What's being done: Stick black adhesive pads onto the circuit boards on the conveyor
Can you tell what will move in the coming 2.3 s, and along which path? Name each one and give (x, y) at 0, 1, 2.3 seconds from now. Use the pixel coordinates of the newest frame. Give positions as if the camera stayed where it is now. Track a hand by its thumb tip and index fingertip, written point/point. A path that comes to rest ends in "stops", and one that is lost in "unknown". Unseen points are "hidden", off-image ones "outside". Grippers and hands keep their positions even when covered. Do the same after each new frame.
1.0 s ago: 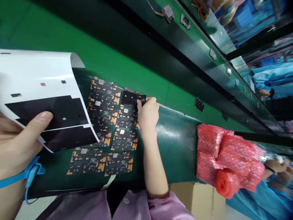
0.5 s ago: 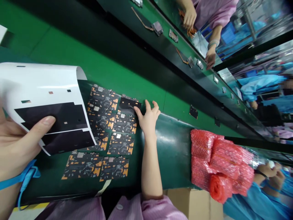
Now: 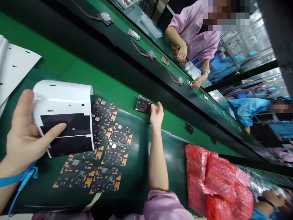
white backing sheet: (64, 107) (116, 127) (116, 112)
circuit board with black pad: (144, 105) (152, 112) (152, 112)
black adhesive pad: (67, 124) (106, 150) (143, 134)
left hand: (70, 131)/(24, 95) (109, 159)/(107, 130) (99, 148)/(123, 135)
right hand: (152, 104)/(154, 102) (113, 161)/(107, 148) (153, 135)/(139, 128)

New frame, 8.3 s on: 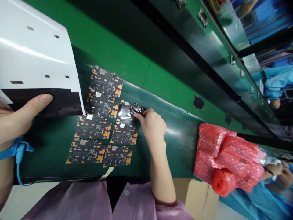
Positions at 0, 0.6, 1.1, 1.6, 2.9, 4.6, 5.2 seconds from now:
white backing sheet: hidden hidden (24, 58) (97, 103) (66, 157) hidden hidden
black and orange circuit board: (130, 113) (127, 112) (131, 105) (180, 93) stops
black adhesive pad: (130, 113) (128, 112) (131, 105) (180, 93) stops
black adhesive pad: hidden hidden (49, 104) (109, 132) (144, 150) (156, 139) (34, 186)
right hand: (136, 115)/(142, 116) (132, 114)/(144, 105) (132, 114)/(135, 100) (123, 120)/(120, 117) (148, 161)/(162, 157) (166, 153)/(161, 137) (121, 133)/(113, 116)

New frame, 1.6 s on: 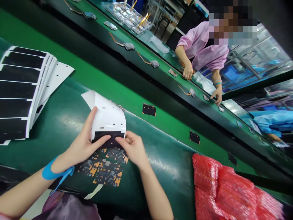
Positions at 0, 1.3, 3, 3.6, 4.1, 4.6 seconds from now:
white backing sheet: (108, 119) (87, 141) hidden hidden hidden hidden
black adhesive pad: (110, 139) (131, 155) (144, 155) (66, 155) (55, 153) (81, 148)
black and orange circuit board: (114, 110) (114, 110) (114, 110) (114, 110) (132, 114) (144, 136)
black and orange circuit board: (108, 125) (108, 125) (108, 125) (108, 125) (125, 124) (141, 154)
left hand: (107, 135)/(91, 106) (134, 161)/(137, 166) outside (43, 185)/(61, 162) (32, 180)/(53, 159) (64, 169)/(76, 153)
right hand: (121, 132)/(119, 132) (133, 168)/(141, 156) (151, 168)/(148, 153) (117, 143)/(115, 129) (125, 127)/(124, 115) (142, 158)/(140, 145)

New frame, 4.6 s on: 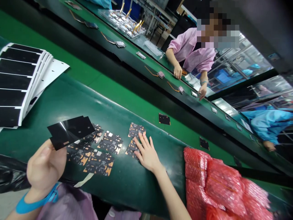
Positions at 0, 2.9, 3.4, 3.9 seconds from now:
black adhesive pad: (71, 131) (136, 149) (137, 156) hidden
black and orange circuit board: (136, 131) (135, 145) stops
black and orange circuit board: (134, 149) (125, 179) stops
sheet of black adhesive pads: (15, 82) hidden hidden (73, 187)
right hand: (135, 152)/(132, 139) (146, 150)/(143, 156) (149, 155)/(148, 159) (113, 161)/(115, 162)

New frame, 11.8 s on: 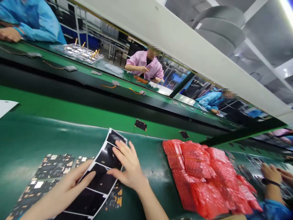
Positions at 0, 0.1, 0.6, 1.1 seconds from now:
sheet of black adhesive pads: (98, 177) (99, 180) (101, 184) (109, 183)
left hand: (94, 172)/(99, 163) (96, 178)/(102, 161) (110, 159)/(114, 152) (92, 169)/(103, 150)
right hand: (109, 167)/(114, 145) (99, 182)/(113, 145) (112, 168)/(107, 159) (125, 169)/(129, 177)

